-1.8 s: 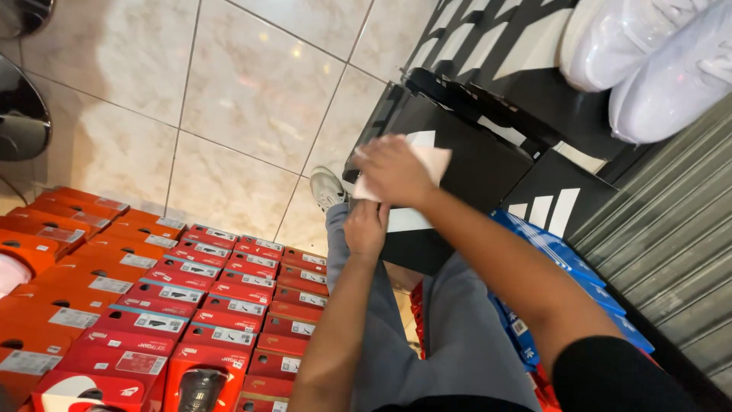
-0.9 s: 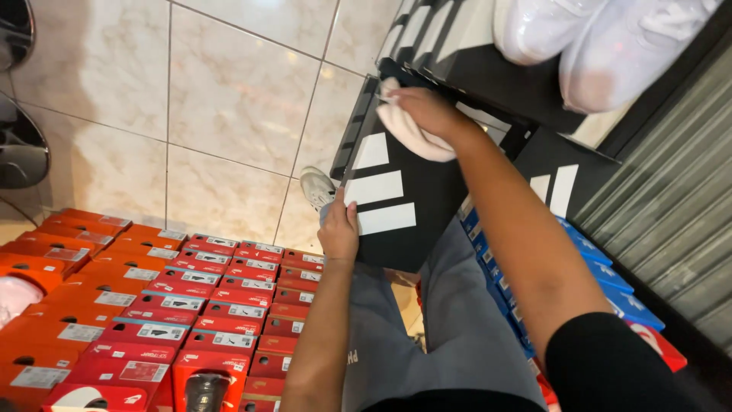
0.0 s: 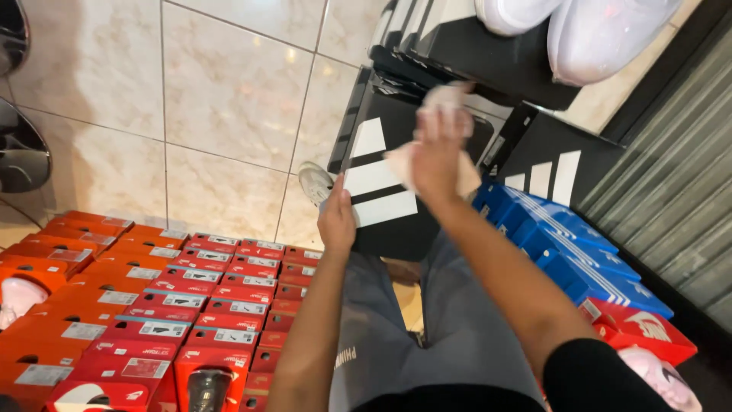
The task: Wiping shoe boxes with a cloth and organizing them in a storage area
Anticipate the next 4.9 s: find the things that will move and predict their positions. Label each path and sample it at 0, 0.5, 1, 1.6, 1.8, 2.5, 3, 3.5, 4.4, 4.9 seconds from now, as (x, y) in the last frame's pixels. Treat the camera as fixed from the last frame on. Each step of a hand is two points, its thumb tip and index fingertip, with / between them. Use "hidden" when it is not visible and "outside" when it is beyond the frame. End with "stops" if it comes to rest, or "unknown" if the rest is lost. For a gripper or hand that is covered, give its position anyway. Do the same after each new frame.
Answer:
pale pink cloth: (438, 147) (440, 210) (442, 233) (421, 259) (385, 242) (389, 255) (356, 105) (343, 181) (488, 219) (550, 179)
black shoe box with white stripes: (409, 174) (415, 168) (417, 168) (418, 171) (417, 165) (401, 164) (412, 171) (414, 175) (440, 197) (463, 210)
left hand: (346, 191)/(343, 173) (351, 190)/(345, 170) (369, 193)/(342, 170) (368, 190)/(341, 170) (368, 193)/(341, 170) (373, 258)/(364, 243) (351, 110)/(357, 110) (350, 174)/(353, 158) (480, 223)/(468, 187) (550, 199)/(545, 175)
right hand: (432, 142)/(440, 118) (450, 192)/(467, 172) (458, 207)/(448, 202) (439, 238)/(429, 230) (413, 250)/(411, 239) (424, 216)/(413, 218) (427, 172)/(465, 143) (429, 177)/(459, 155) (536, 278)/(532, 217) (577, 271)/(559, 244)

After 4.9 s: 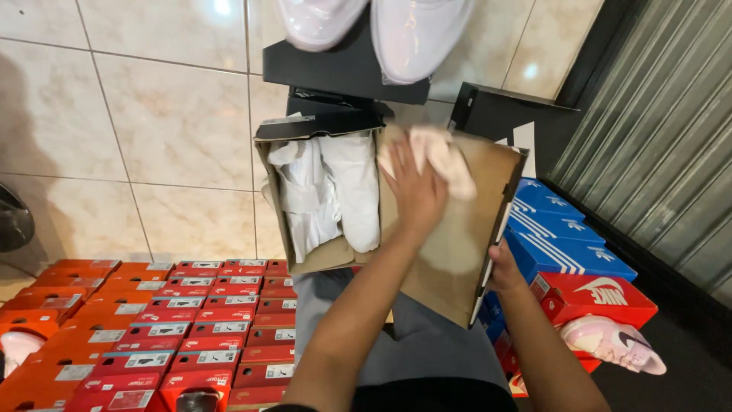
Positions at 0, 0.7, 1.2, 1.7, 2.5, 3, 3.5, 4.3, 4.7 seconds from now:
pale pink cloth: (440, 160) (475, 178) (459, 149) (424, 246) (288, 282) (259, 278) (221, 253) (401, 237) (536, 145)
black shoe box with white stripes: (366, 206) (375, 195) (377, 193) (383, 183) (312, 165) (306, 199) (312, 218) (450, 200) (571, 155)
left hand: (444, 180)/(436, 157) (470, 205)/(472, 182) (464, 174)/(461, 155) (422, 256)/(429, 252) (278, 247)/(257, 237) (258, 241)/(254, 233) (208, 244)/(203, 240) (418, 213)/(400, 164) (566, 136)/(563, 98)
right hand: (491, 249)/(477, 223) (494, 241)/(477, 226) (494, 246)/(478, 229) (507, 241)/(491, 217) (295, 144)/(303, 97) (342, 178)/(371, 142) (382, 221)/(403, 176) (455, 235)/(462, 220) (550, 188)/(534, 183)

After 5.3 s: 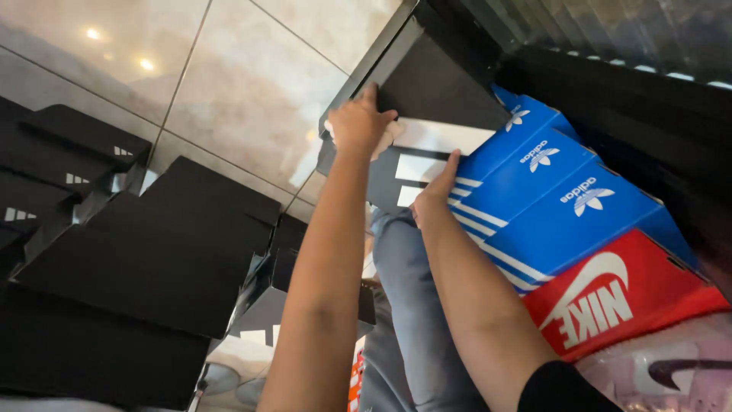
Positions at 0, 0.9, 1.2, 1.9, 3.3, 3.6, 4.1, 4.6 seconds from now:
pale pink cloth: (383, 137) (383, 195) (380, 195) (369, 207) (218, 327) (254, 312) (253, 304) (238, 307)
black shoe box with white stripes: (429, 120) (410, 116) (404, 120) (435, 116) stops
black shoe box with white stripes: (269, 303) (269, 303) (269, 303) (269, 303) (297, 292) (277, 288) (293, 302) (303, 282)
left hand: (391, 117)/(370, 88) (364, 173)/(362, 174) (360, 176)/(359, 178) (339, 194)/(344, 190) (292, 352)/(289, 371) (287, 353)/(287, 375) (287, 353)/(287, 366) (303, 344)/(296, 350)
right hand: (458, 146)/(451, 162) (451, 105)/(474, 66) (450, 113)/(467, 73) (391, 153)/(395, 128) (242, 340)/(226, 336) (259, 325)/(260, 312) (242, 308)/(247, 296) (262, 317)/(248, 317)

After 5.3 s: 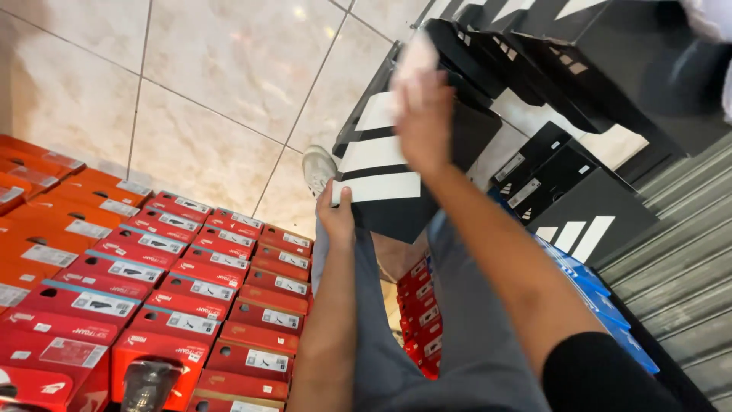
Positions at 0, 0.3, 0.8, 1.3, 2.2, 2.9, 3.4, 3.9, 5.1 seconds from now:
pale pink cloth: (414, 66) (399, 98) (448, 108) (439, 132) (443, 173) (410, 238) (356, 272) (409, 109) (474, 289)
black shoe box with white stripes: (406, 158) (402, 164) (396, 158) (401, 155) (406, 152) (405, 151) (409, 161) (416, 155) (466, 183)
left hand: (346, 191)/(333, 180) (344, 194)/(333, 184) (346, 186)/(328, 179) (350, 189)/(331, 179) (348, 188)/(329, 178) (346, 187)/(328, 180) (354, 195)/(334, 181) (355, 195)/(342, 175) (451, 305)/(462, 281)
right hand: (396, 119)/(408, 82) (401, 69)/(406, 58) (450, 109)/(461, 87) (436, 162)/(435, 140) (473, 157)/(481, 157) (414, 225)/(402, 218) (359, 256)/(355, 240) (400, 156)/(412, 133) (527, 268)/(508, 257)

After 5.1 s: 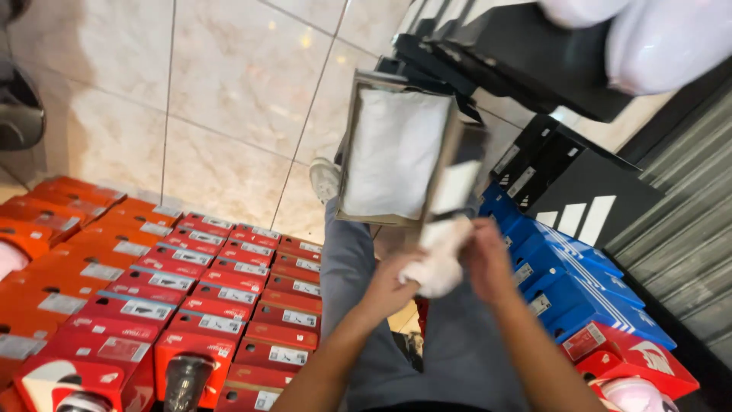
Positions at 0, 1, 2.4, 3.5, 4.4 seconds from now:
pale pink cloth: (440, 261) (515, 218) (542, 161) hidden (338, 200)
black shoe box with white stripes: (412, 158) (436, 170) (431, 179) (389, 147) (408, 168)
left hand: (421, 280)/(427, 254) (514, 225)/(525, 206) (549, 189)/(555, 163) (346, 132)/(325, 117) (353, 171)/(337, 158)
right hand: (484, 232)/(467, 225) (545, 217)/(541, 197) (545, 221)/(538, 203) (367, 200)/(379, 159) (447, 185)/(464, 165)

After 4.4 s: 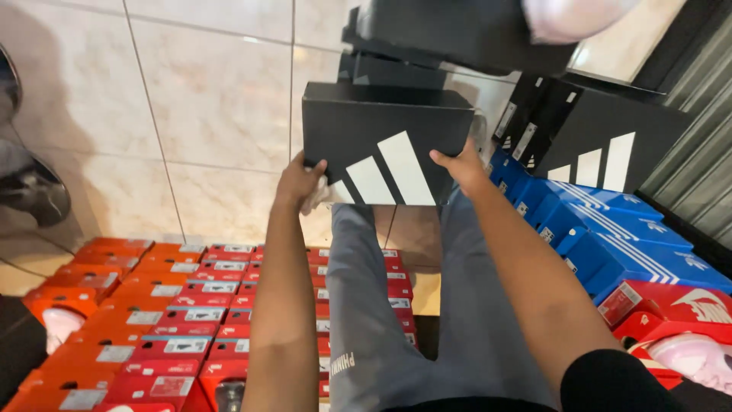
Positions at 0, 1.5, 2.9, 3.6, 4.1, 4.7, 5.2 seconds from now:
pale pink cloth: (319, 196) (594, 179) (385, 92) (375, 69) (329, 103) (312, 101) (339, 164)
black shoe box with white stripes: (387, 147) (639, 149) (600, 146) stops
black shoe box with gray stripes: (395, 71) (395, 71) (380, 134) (389, 121) (392, 128) (386, 128) (384, 118)
left hand: (325, 164)/(309, 153) (615, 151)/(588, 139) (352, 173)/(320, 179) (344, 177)/(336, 179) (341, 177)/(337, 185) (337, 183)/(327, 189) (332, 188)/(320, 182)
right hand: (429, 156)/(445, 130) outside/(721, 144) (384, 132)/(381, 105) (374, 114)/(368, 88) (320, 131)/(324, 129) (308, 127)/(305, 123) (362, 173)/(346, 169)

